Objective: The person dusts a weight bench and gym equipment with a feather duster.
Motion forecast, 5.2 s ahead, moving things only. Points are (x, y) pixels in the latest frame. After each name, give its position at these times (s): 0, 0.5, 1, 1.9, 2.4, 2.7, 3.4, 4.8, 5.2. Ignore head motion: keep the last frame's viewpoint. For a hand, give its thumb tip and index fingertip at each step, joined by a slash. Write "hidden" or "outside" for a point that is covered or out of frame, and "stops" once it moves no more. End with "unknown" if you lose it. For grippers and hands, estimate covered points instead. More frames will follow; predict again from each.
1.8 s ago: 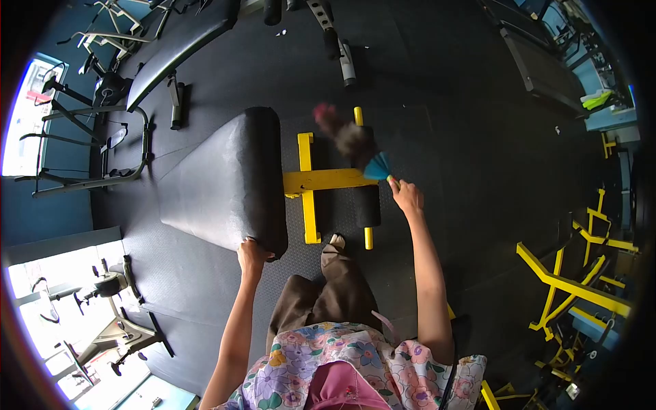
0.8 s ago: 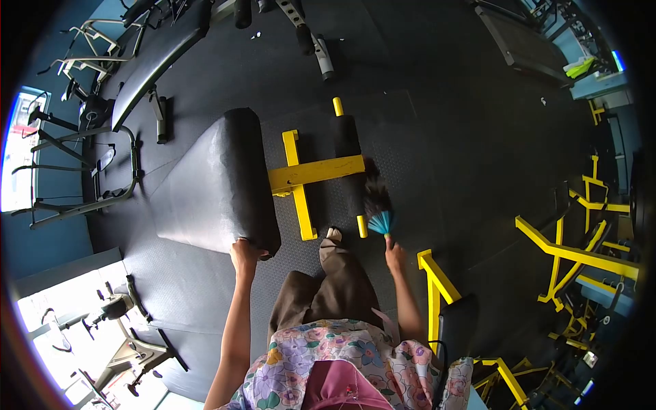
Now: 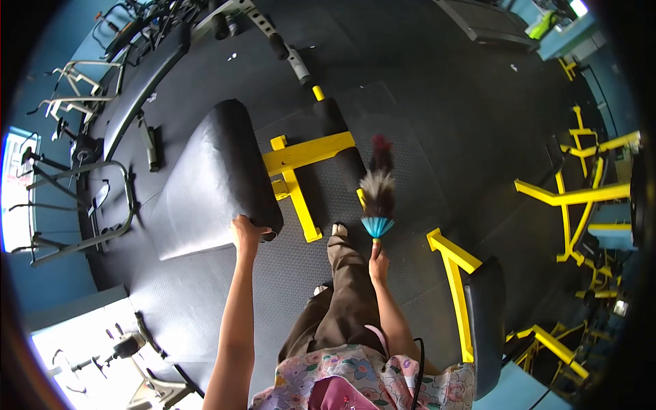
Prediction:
feather duster with blue collar: (378, 198) (353, 233) (290, 226) (282, 216) (329, 245) (267, 251) (189, 198) (171, 206) (165, 219)
left hand: (266, 231)/(250, 229) (267, 233)/(247, 219) (268, 233)/(250, 224) (270, 230)/(250, 232) (264, 233)/(245, 228) (227, 250)/(204, 236) (214, 248)/(187, 231) (175, 252)/(170, 248) (165, 252)/(156, 248)
right hand: (375, 244)/(377, 247) (358, 278)/(359, 281) (313, 255)/(320, 257) (300, 235)/(308, 239) (334, 298)/(330, 308) (280, 313)/(283, 320) (203, 246)/(218, 250) (175, 249)/(186, 251) (168, 256)/(179, 259)

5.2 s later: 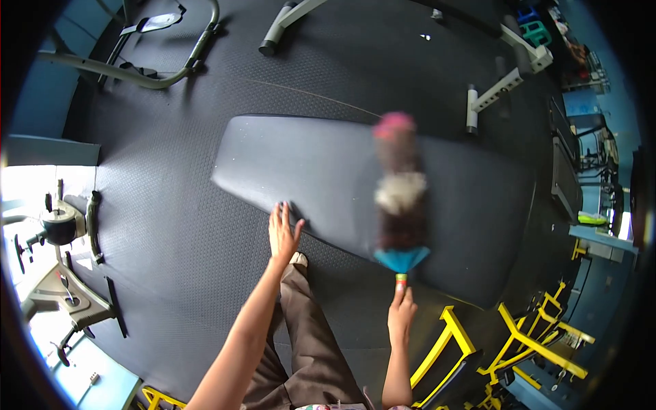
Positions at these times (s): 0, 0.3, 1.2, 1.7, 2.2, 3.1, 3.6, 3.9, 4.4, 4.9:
feather duster with blue collar: (401, 209) (301, 187) (407, 272) (350, 274) (273, 225) (307, 222) (312, 223) (292, 216) (310, 221) (329, 232)
left hand: (304, 222)/(284, 202) (284, 202)/(252, 188) (272, 220)/(254, 188) (250, 220)/(255, 193) (255, 216)/(252, 206) (256, 206)/(255, 202) (270, 210)/(264, 206) (287, 220)/(283, 223) (276, 216)/(278, 223) (271, 211)/(272, 223)
right hand: (398, 283)/(398, 288) (327, 252)/(333, 260) (352, 319)/(342, 323) (311, 315)/(303, 318) (274, 275)/(277, 277) (298, 245)/(300, 247) (303, 249)/(304, 252) (298, 246)/(299, 249) (307, 250)/(308, 252) (314, 255)/(316, 257)

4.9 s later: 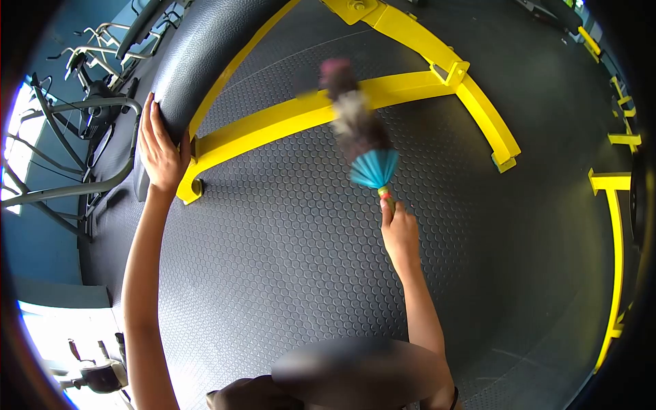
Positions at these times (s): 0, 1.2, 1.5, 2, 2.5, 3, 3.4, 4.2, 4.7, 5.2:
feather duster with blue collar: (360, 131) (393, 93) (461, 97) (451, 85) (468, 100) outside (443, 3) (484, 80) (467, 43) (457, 45)
left hand: (183, 124)/(154, 102) (218, 69)/outside (210, 70)/outside (204, 71)/outside (211, 76)/outside (213, 71)/outside (218, 71)/outside unknown
right hand: (379, 203)/(388, 212) (444, 157)/(449, 171) (478, 153)/(479, 171) (467, 139)/(468, 158) (499, 162)/(490, 193) (524, 77)/(515, 113) (520, 77)/(515, 104) (511, 121)/(512, 134) (490, 77)/(491, 89) (482, 77)/(482, 91)

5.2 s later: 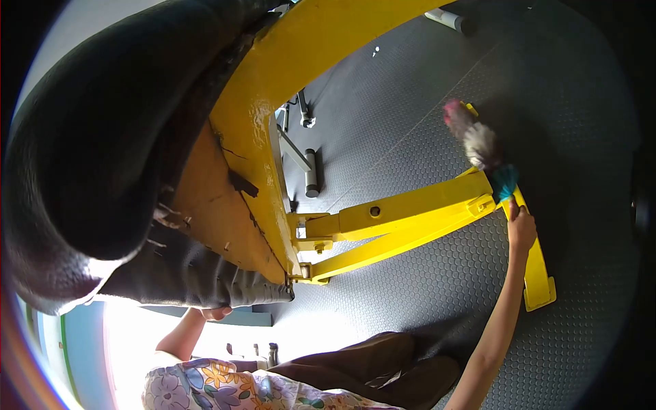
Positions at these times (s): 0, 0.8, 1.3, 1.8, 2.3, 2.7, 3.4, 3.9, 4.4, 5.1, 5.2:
feather duster with blue collar: (484, 152) (547, 245) (312, 273) (323, 296) (294, 290) (289, 282) (294, 323) (293, 326) (296, 317) (298, 296) (298, 305)
right hand: (512, 202)/(521, 210) (505, 330)/(510, 330) (318, 366)/(328, 364) (348, 384)/(347, 374) (330, 361)/(338, 359) (318, 348)/(326, 340) (297, 359)/(298, 364) (290, 358)/(291, 366) (306, 358)/(310, 365) (301, 330)/(303, 337) (301, 330)/(302, 336)

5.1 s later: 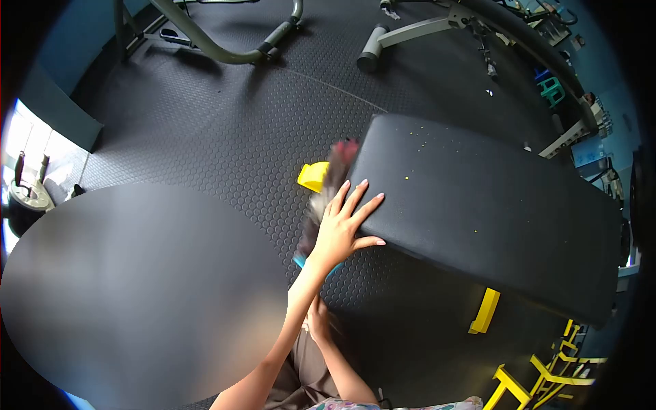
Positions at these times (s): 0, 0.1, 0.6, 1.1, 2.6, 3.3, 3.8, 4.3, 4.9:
feather duster with blue collar: (322, 210) (296, 220) (308, 203) (275, 214) (581, 102) (540, 86) (594, 134) (616, 215) (588, 206)
left hand: (384, 244)/(380, 196) (381, 242)/(379, 197) (379, 239)/(377, 196) (378, 242)/(375, 199) (403, 174)/(371, 142) (398, 149)/(372, 124) (493, 169)/(490, 152) (510, 167)/(527, 184) (592, 156)/(602, 164)
right hand: (315, 293)/(306, 304) (312, 290)/(301, 300) (289, 279)/(281, 280) (302, 283)/(297, 301) (625, 182)/(618, 171) (614, 132)/(604, 129) unknown

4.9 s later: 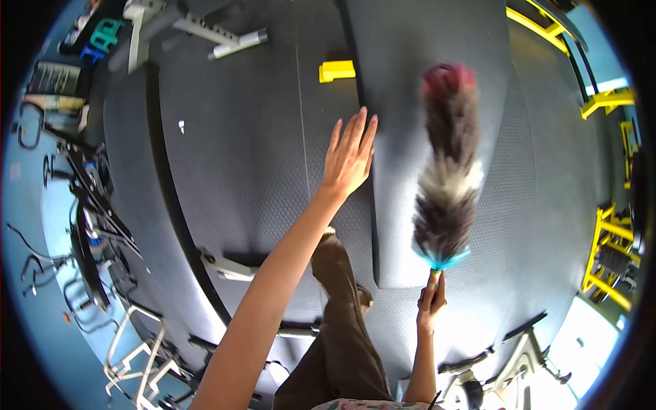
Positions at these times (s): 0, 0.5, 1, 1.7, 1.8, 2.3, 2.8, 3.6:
feather duster with blue collar: (449, 192) (436, 139) (437, 87) (416, 98) (406, 63) (297, 138) (341, 122) (364, 120)
left hand: (370, 148)/(373, 119) outside outside outside outside outside outside outside
right hand: (431, 284)/(441, 269) (394, 227)/(396, 224) (367, 117)/(365, 123) (327, 50)/(321, 49) (310, 38)/(304, 45) (261, 93)/(262, 84) (294, 107)/(293, 109) (326, 116)/(323, 122)

